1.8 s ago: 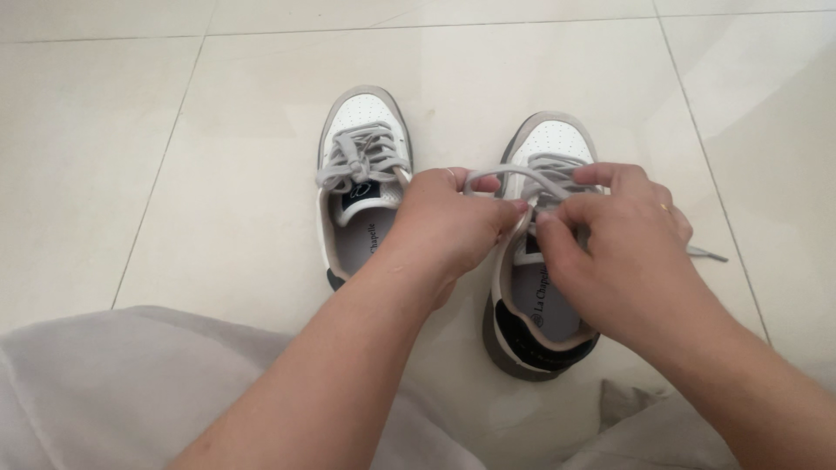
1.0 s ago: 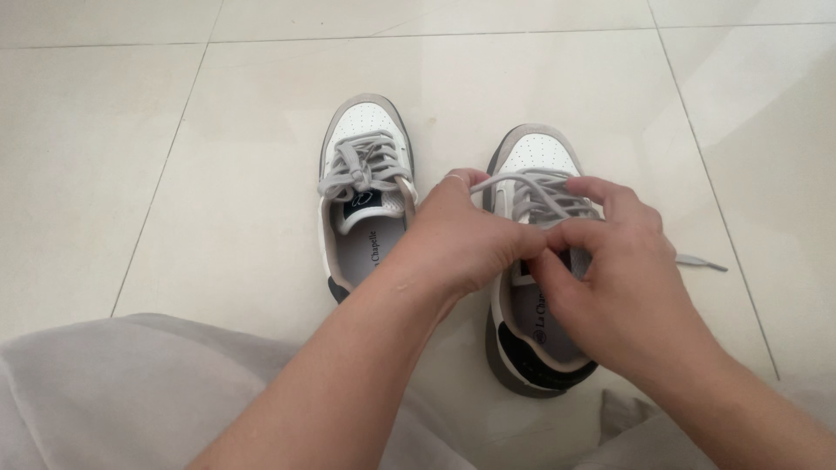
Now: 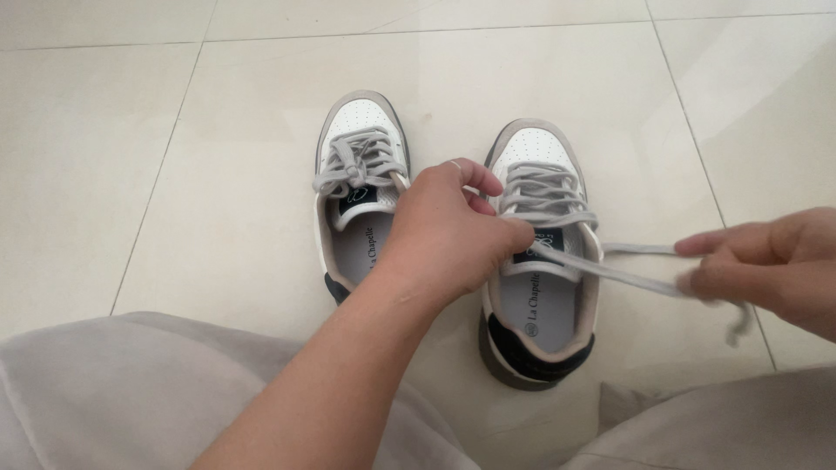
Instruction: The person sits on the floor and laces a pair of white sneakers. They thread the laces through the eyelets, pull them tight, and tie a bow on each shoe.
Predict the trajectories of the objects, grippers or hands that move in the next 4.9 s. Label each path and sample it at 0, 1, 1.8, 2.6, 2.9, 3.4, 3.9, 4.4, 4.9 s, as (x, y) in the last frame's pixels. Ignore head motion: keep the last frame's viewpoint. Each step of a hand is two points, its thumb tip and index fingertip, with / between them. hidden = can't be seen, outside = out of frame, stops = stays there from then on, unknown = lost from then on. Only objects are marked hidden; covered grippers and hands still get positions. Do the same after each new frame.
white sneaker with black heel: (541, 253) (551, 251) (562, 251) (561, 251) (564, 250) (557, 252) (560, 252) (554, 243) (548, 241)
grey shoelace: (555, 215) (558, 207) (569, 212) (568, 211) (576, 211) (582, 203) (585, 200) (577, 200) (571, 203)
left hand: (525, 234)/(497, 198) (535, 255)/(538, 233) (569, 247)/(554, 244) (563, 248)/(559, 236) (572, 250)/(571, 226) (573, 253)/(574, 231) (584, 254)/(576, 223) (580, 253)/(578, 231) (556, 249)/(557, 253)
right hand: (689, 285)/(710, 291) (605, 247)/(601, 250) (771, 205)/(763, 205) (788, 212)/(776, 216) (747, 176)/(719, 185) (629, 207)/(620, 209) (623, 214)/(619, 207) (599, 219)/(590, 228) (580, 227)/(583, 226)

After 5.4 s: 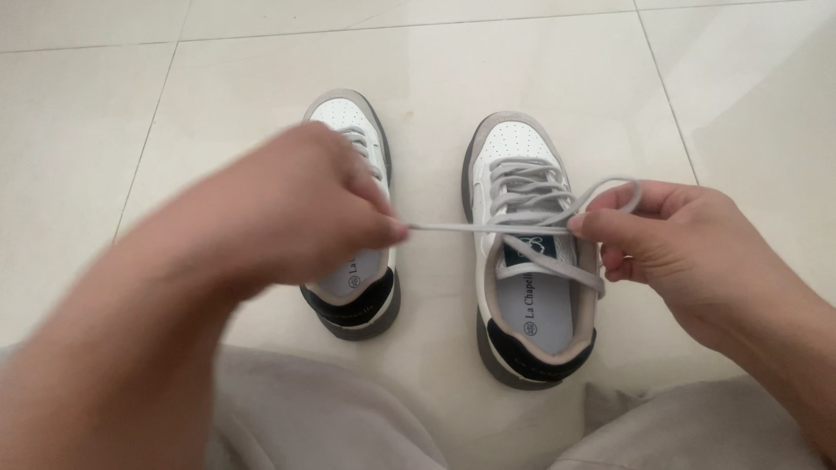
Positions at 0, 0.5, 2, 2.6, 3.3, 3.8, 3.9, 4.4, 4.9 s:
grey shoelace: (533, 213) (526, 220) (538, 225) (539, 221) (548, 175) (525, 120) (522, 119) (510, 162) (529, 190)
left hand: (389, 228)/(379, 239) (459, 224)/(431, 178) (491, 247)/(486, 244) (500, 254)/(530, 236) (519, 139)/(519, 164) outside outside outside (500, 246)/(511, 207)
right hand: (577, 219)/(587, 229) (582, 218)/(582, 222) (587, 244)/(582, 201) (575, 263)/(552, 230) (593, 162)/(579, 157) outside outside outside (556, 243)/(553, 209)

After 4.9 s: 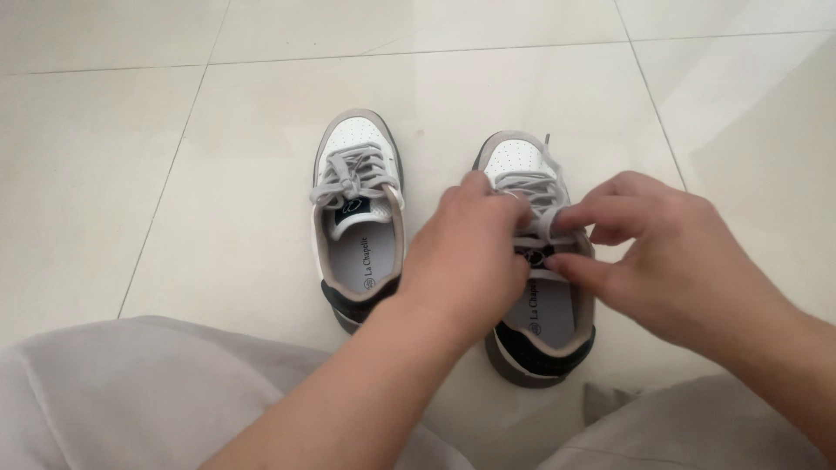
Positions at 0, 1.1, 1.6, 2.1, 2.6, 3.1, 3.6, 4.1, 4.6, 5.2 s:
grey shoelace: (538, 209) (614, 87) (563, 190) (568, 193) (550, 212) (567, 208) (553, 212) (547, 209) (548, 212) (522, 199)
left hand: (511, 261)/(521, 225) (607, 132)/(602, 94) (562, 230)/(549, 174) (571, 207)/(576, 175) (560, 193)/(541, 209) (562, 194)/(552, 218) (555, 181)/(536, 202) (516, 196)/(501, 220) (523, 176)/(508, 204) (573, 107)/(581, 112)
right hand: (563, 259)/(560, 227) (548, 210)/(549, 226) (587, 170)/(577, 192) (582, 175)/(563, 196) (563, 233)/(572, 221) (638, 161)/(627, 180) (586, 193)/(588, 239) (608, 185)/(599, 216) (623, 156)/(595, 165) (528, 215)/(526, 229)

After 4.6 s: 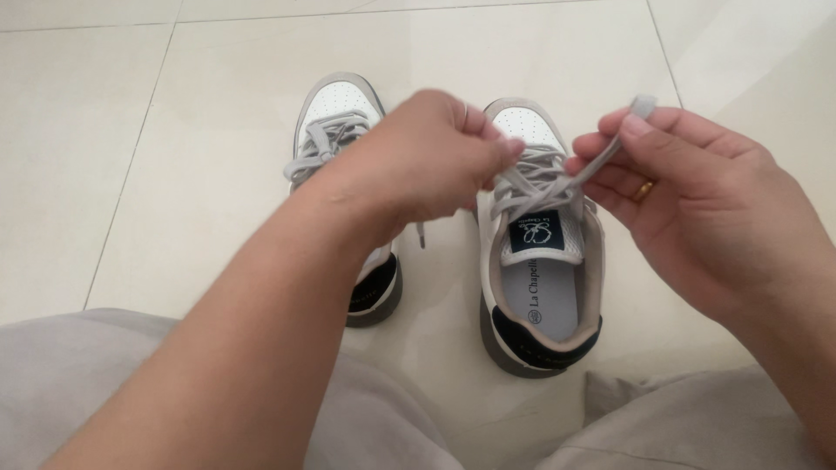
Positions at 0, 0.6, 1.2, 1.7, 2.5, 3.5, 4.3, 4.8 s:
grey shoelace: (549, 185) (521, 171) (554, 155) (563, 165) (536, 184) (543, 187) (542, 186) (546, 192)
left hand: (522, 145)/(505, 177) (581, 60)/(589, 68) (568, 198)/(570, 152) (559, 174)/(558, 150) (532, 151)/(517, 160) (526, 197)/(522, 196) (509, 169)/(492, 182) (531, 172)/(519, 178)
right hand: (633, 122)/(601, 133) (527, 190)/(524, 205) (568, 148)/(555, 178) (583, 128)/(560, 160) (554, 195)/(555, 158) (601, 217)/(621, 213) (616, 217)/(634, 223) (640, 168)/(622, 182)

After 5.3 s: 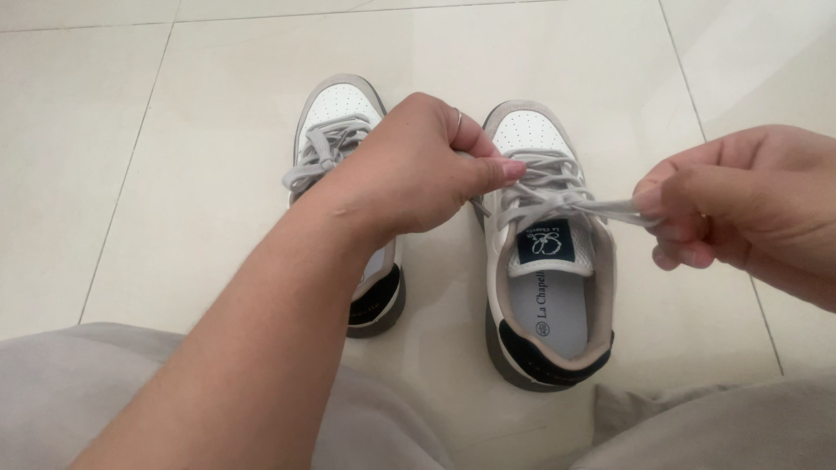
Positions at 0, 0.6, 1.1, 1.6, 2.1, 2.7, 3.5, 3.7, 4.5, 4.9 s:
grey shoelace: (551, 197) (572, 170) (563, 197) (553, 188) (546, 186) (533, 216) (578, 169) (580, 172) (559, 205) (545, 183)
left hand: (522, 171)/(496, 183) (598, 191)/(576, 154) (582, 164)/(575, 157) (574, 139)/(569, 137) (509, 177)/(467, 195) (616, 115)/(594, 178) (561, 174)/(569, 172) (568, 180)/(568, 187) (568, 164)/(562, 197) (553, 157)/(539, 175)
right hand: (650, 209)/(651, 223) (627, 150)/(638, 194) (640, 126)/(611, 155) (600, 158)/(567, 154) (590, 166)/(573, 172) (569, 188)/(548, 191) (603, 146)/(581, 170) (603, 157)/(580, 179) (582, 192)/(589, 140) (572, 193)/(575, 178)

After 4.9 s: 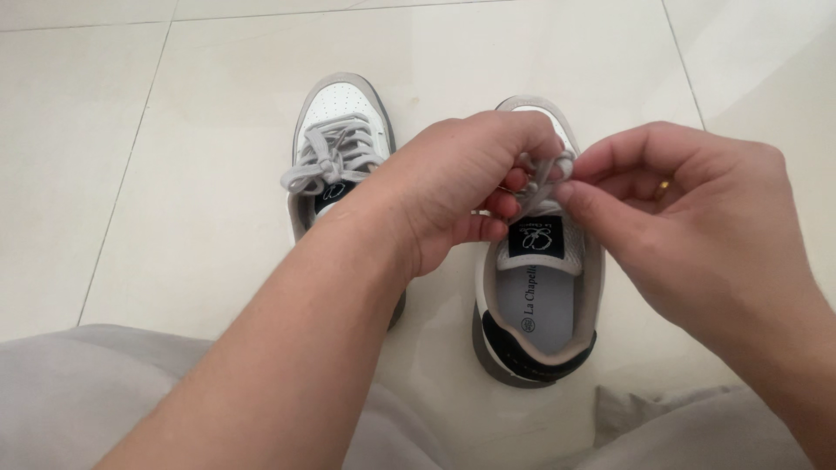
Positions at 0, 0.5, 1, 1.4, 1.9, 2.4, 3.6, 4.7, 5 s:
white sneaker with black heel: (537, 242) (537, 242) (537, 242) (537, 242) (537, 242) (537, 242) (536, 269) (515, 224) (525, 249)
white sneaker with black heel: (337, 187) (337, 187) (337, 187) (337, 187) (337, 187) (337, 187) (337, 187) (392, 228) (401, 249)
grey shoelace: (545, 180) (543, 187) (544, 182) (537, 180) (538, 182) (536, 184) (525, 189) (518, 144) (527, 165)
left hand: (552, 155)/(539, 173) (557, 158)/(553, 178) (525, 149)/(507, 183) (532, 149)/(519, 178) (523, 157)/(506, 185) (489, 159)/(482, 171) (461, 226)/(427, 220) (473, 284)/(449, 199) (474, 295)/(451, 215)
right hand: (572, 191)/(575, 175) (569, 180)/(568, 183) (594, 197)/(606, 197) (586, 201)/(605, 199) (576, 198)/(581, 196) (592, 195)/(615, 171) (565, 252)/(578, 255) (570, 202)/(576, 221) (557, 236)/(587, 204)

